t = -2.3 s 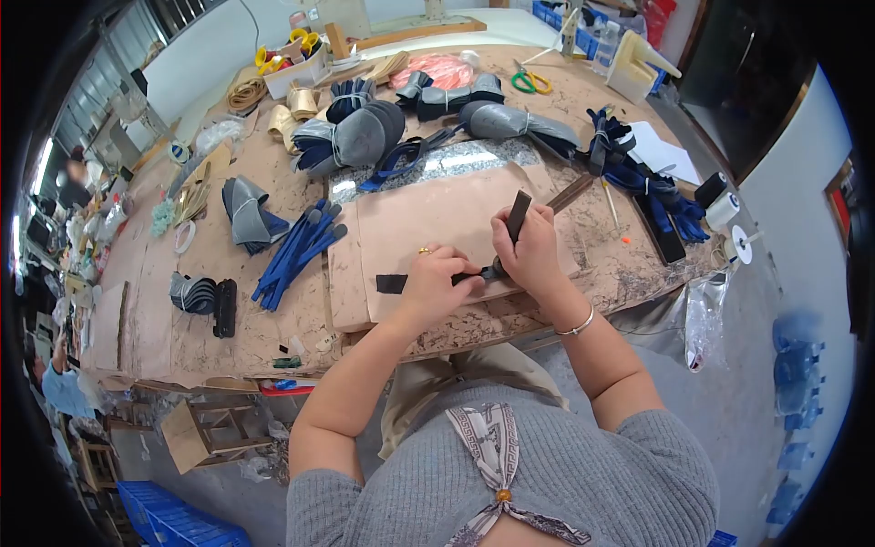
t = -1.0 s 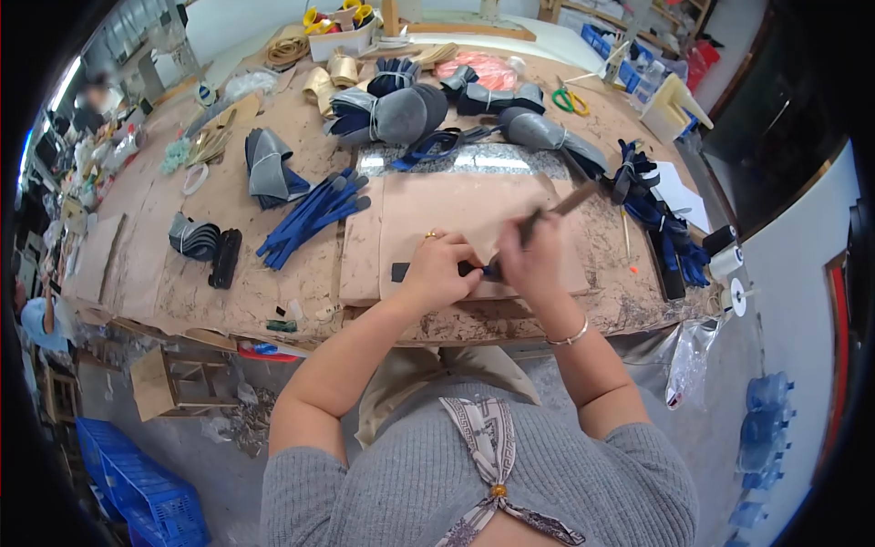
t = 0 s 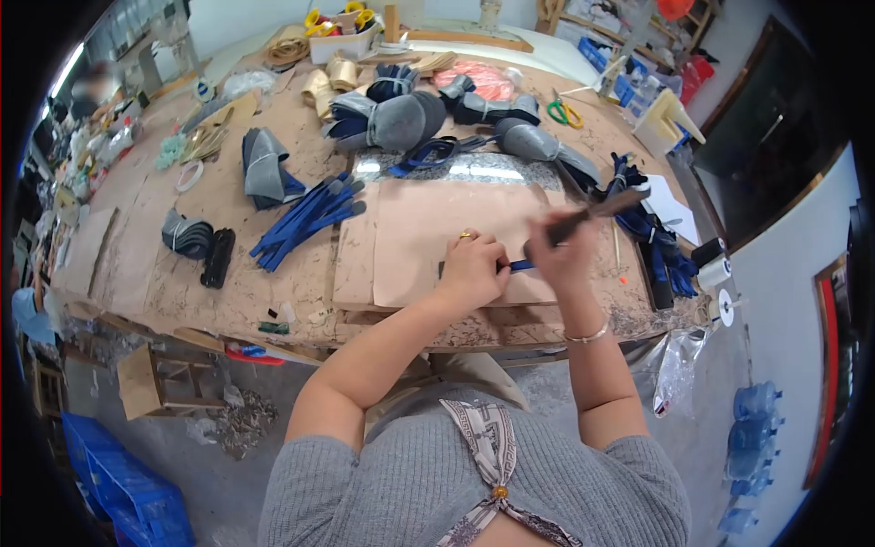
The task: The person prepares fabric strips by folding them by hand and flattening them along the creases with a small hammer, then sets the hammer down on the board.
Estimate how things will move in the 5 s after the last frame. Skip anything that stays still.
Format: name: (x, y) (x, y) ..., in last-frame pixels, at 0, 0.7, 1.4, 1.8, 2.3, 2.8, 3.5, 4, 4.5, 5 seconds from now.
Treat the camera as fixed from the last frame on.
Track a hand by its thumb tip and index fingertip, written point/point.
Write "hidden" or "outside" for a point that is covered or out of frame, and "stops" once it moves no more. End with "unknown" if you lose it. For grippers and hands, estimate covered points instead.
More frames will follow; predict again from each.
small hammer with wooden handle: (574, 222) (545, 225) (546, 215) (513, 222) (531, 221) (513, 216) (535, 224) (509, 227) (535, 217) (568, 245)
blue and grey fabric strip: (511, 267) (497, 267) (487, 266) (470, 269) (468, 270) (468, 266) (464, 267) (468, 267) (470, 264) (502, 256)
left hand: (503, 270)/(499, 265) (482, 268)/(478, 264) (471, 270)/(466, 267) (462, 273)/(458, 270) (450, 275)/(446, 271) (437, 272)/(434, 269) (443, 277)/(438, 269) (452, 273)/(447, 270) (438, 279)/(432, 279) (482, 272)/(484, 262)
right hand: (530, 223)/(548, 221) (510, 234)/(523, 230) (505, 223)/(517, 219) (481, 227)/(490, 224) (475, 227)/(488, 220) (467, 221)/(477, 216) (481, 224)/(502, 213) (468, 234)/(482, 223) (474, 218)/(494, 212) (530, 235)/(548, 228)

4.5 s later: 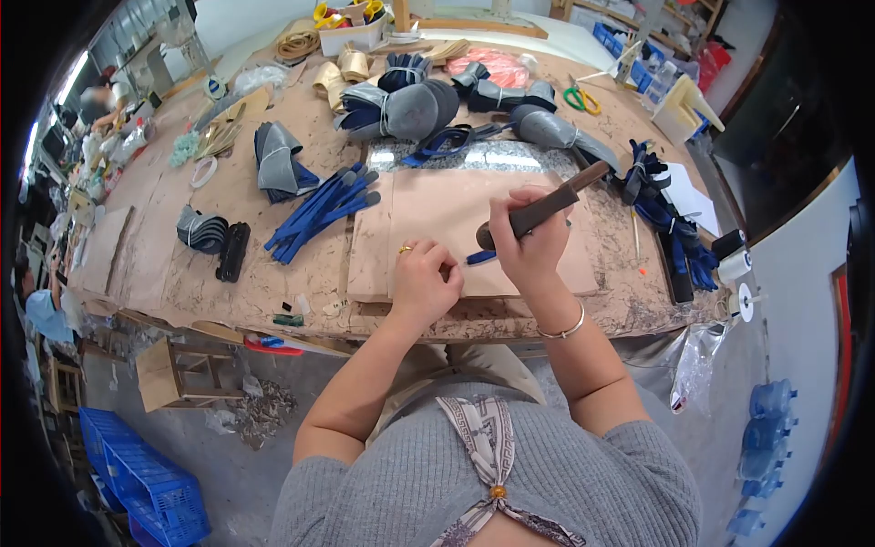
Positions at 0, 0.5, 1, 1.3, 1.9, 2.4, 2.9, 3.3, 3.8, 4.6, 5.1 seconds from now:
small hammer with wooden handle: (550, 206) (585, 235) (590, 263) (590, 257) (590, 255) (578, 236) (559, 227) (560, 224) (542, 216) (555, 223) (557, 224)
blue and grey fabric strip: (485, 254) (519, 246) (339, 211) (325, 221) hidden hidden hidden hidden hidden hidden hidden
blue and grey fabric strip: hidden hidden (442, 137) (453, 131) (475, 252) (485, 259) (485, 259) (483, 261) (478, 262) (476, 258) (486, 254)
left hand: (453, 270)/(446, 270) (497, 263)/(499, 252) (313, 227)/(313, 211) (461, 165)/(464, 147) (452, 259)/(463, 242) (472, 275)/(487, 263) (488, 258)/(498, 247) (483, 268)/(491, 255) (491, 278)/(492, 257) (498, 261)/(495, 252) (497, 260)/(491, 251)
right hand: (487, 208)/(507, 201) (546, 224)/(565, 217) (547, 253)/(571, 243) (549, 251)/(570, 240) (550, 249)/(572, 237) (530, 237)/(551, 222) (514, 231)/(536, 214) (514, 228)/(535, 212) (508, 224)/(525, 203) (520, 226)/(539, 213) (514, 229)/(533, 210)

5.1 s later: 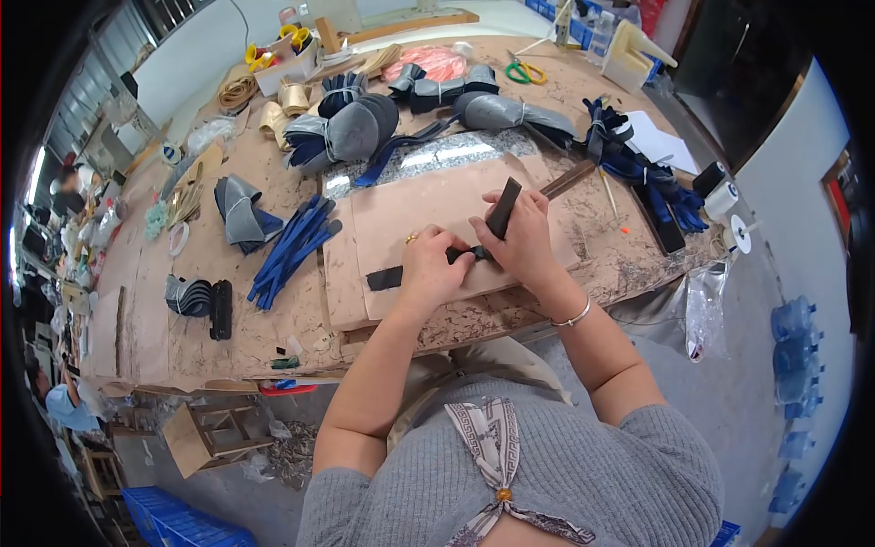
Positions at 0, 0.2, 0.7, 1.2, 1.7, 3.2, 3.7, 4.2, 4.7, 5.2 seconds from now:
small hammer with wooden handle: (517, 208) (508, 213) (505, 194) (478, 205) (528, 171) (514, 181) (481, 185) (458, 186) (446, 190) (423, 205)
blue and grey fabric strip: (453, 256) (451, 259) (450, 260) (440, 264) (472, 245) (466, 243) (453, 247) (441, 250) (432, 252) (439, 251)
left hand: (468, 258)/(460, 250) (468, 257)/(462, 250) (456, 261)/(453, 255) (442, 264)/(440, 259) (459, 251)/(456, 248) (450, 252)/(446, 248) (434, 254)/(430, 252) (420, 258)/(417, 253) (411, 261)/(407, 258) (395, 266)/(392, 267)
right hand: (474, 223)/(489, 199) (470, 228)/(485, 206) (464, 216)/(474, 198) (440, 235)/(448, 219) (481, 195)/(492, 177) (456, 205)/(464, 193) (446, 211)/(453, 199) (429, 215)/(433, 204) (416, 215)/(421, 206) (390, 228)/(396, 218)

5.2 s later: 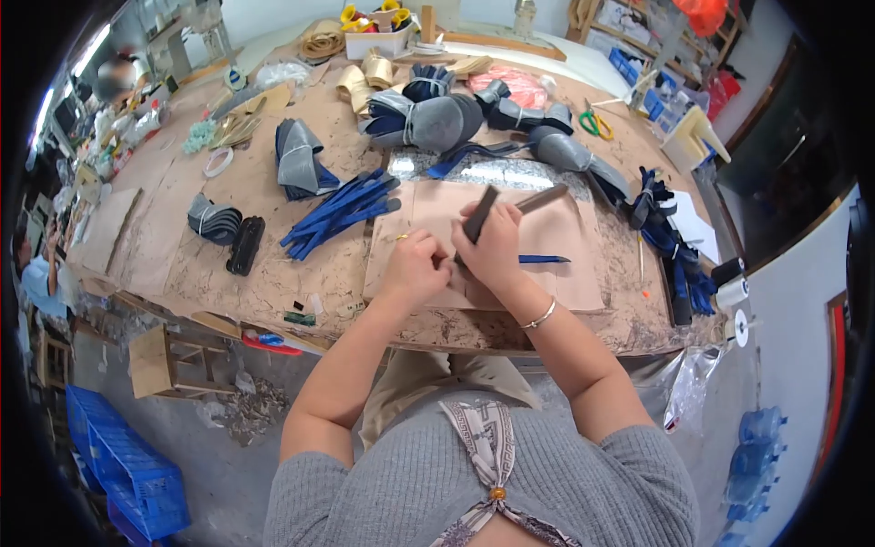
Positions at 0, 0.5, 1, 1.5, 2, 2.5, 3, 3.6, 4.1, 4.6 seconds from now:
small hammer with wooden handle: (494, 213) (571, 232) (609, 256) (610, 249) (607, 251) (592, 260) (602, 270) (604, 276) (577, 237) (582, 245)
blue and grey fabric strip: (489, 260) (505, 263) (358, 196) hidden hidden hidden hidden hidden hidden hidden
blue and grey fabric strip: hidden hidden (493, 144) (500, 147) (504, 267) (480, 250) (494, 240) (491, 270) (498, 276) (503, 281)
left hand: (444, 261)/(441, 260) (478, 271)/(482, 262) (337, 212)/(338, 197) (490, 157)/(491, 153) (489, 293)/(490, 270) (481, 239)/(495, 235) (495, 264)/(509, 243) (512, 297)/(511, 271) (515, 275)/(515, 262) (507, 274)/(515, 269)
right hand: (455, 223)/(465, 217) (521, 230)/(540, 224) (571, 248)/(591, 240) (573, 244)/(594, 235) (574, 243)/(588, 237) (552, 261)/(567, 252) (569, 265)/(589, 253) (572, 266)/(591, 258) (542, 238)/(554, 230) (547, 245)/(560, 236)

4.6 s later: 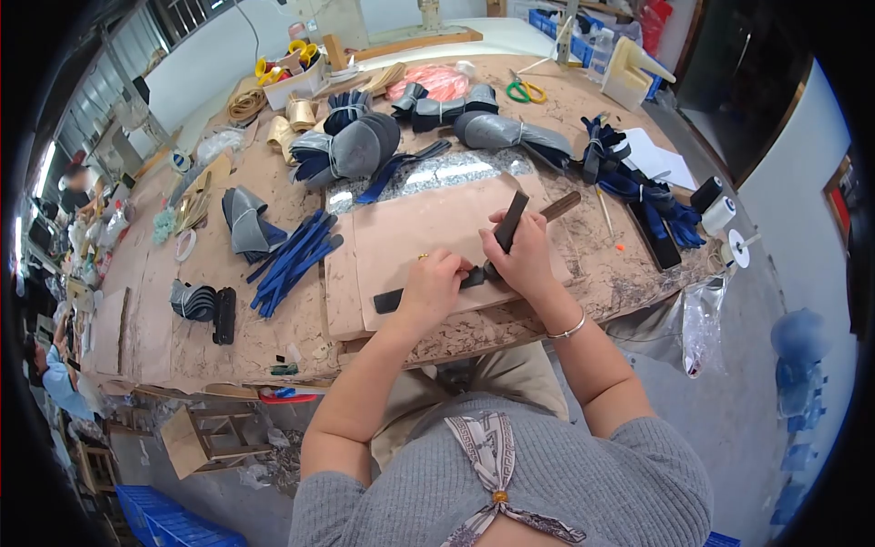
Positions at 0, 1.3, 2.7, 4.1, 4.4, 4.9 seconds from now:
small hammer with wooden handle: (521, 223) (519, 225) (549, 245) (540, 215) (537, 217) (508, 216)
blue and grey fabric strip: (448, 284) (450, 285) (467, 289) (463, 280) stops
left hand: (458, 275)/(465, 268) (474, 284)/(468, 276) (481, 282)/(472, 277) (474, 278)/(468, 272) (469, 279)/(465, 274) (456, 287)/(451, 281)
right hand: (484, 236)/(494, 221) (479, 238)/(492, 224) (504, 250)/(520, 236) (494, 232)/(504, 221) (491, 234)/(498, 224) (473, 236)/(480, 224)

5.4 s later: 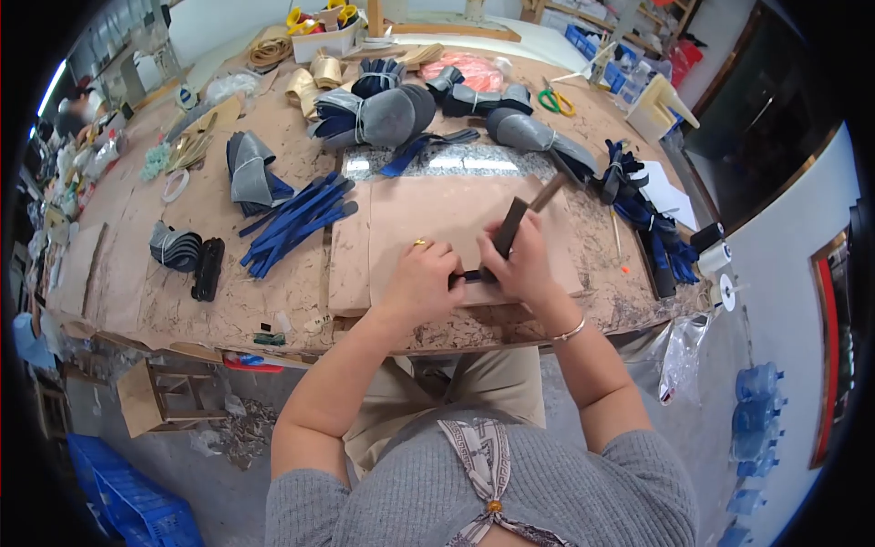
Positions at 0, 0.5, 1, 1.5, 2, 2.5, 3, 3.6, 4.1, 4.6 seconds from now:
small hammer with wooden handle: (518, 220) (496, 224) (480, 227) (470, 228) (463, 231) (466, 227) (460, 238) (567, 215) (559, 203) (570, 211)
blue and grey fabric strip: (472, 276) (452, 279) (439, 279) (429, 281) (426, 284) (428, 286) (462, 270) (509, 260) (311, 207) hidden
left hand: (459, 282)/(456, 274) (443, 282)/(439, 275) (434, 283)/(429, 277) (426, 285)/(421, 280) (416, 292)/(410, 288) (403, 297)/(398, 293) (411, 308)/(415, 296) (473, 268)/(481, 256) (349, 216)/(345, 180) unknown
right hand: (481, 243)/(493, 235) (458, 246)/(468, 237) (446, 244)/(454, 243) (440, 244)/(447, 239) (422, 251)/(433, 245) (415, 250)/(424, 240) (420, 257)/(430, 247) (530, 207)/(548, 196) (521, 200)/(545, 180) (530, 205)/(549, 188)

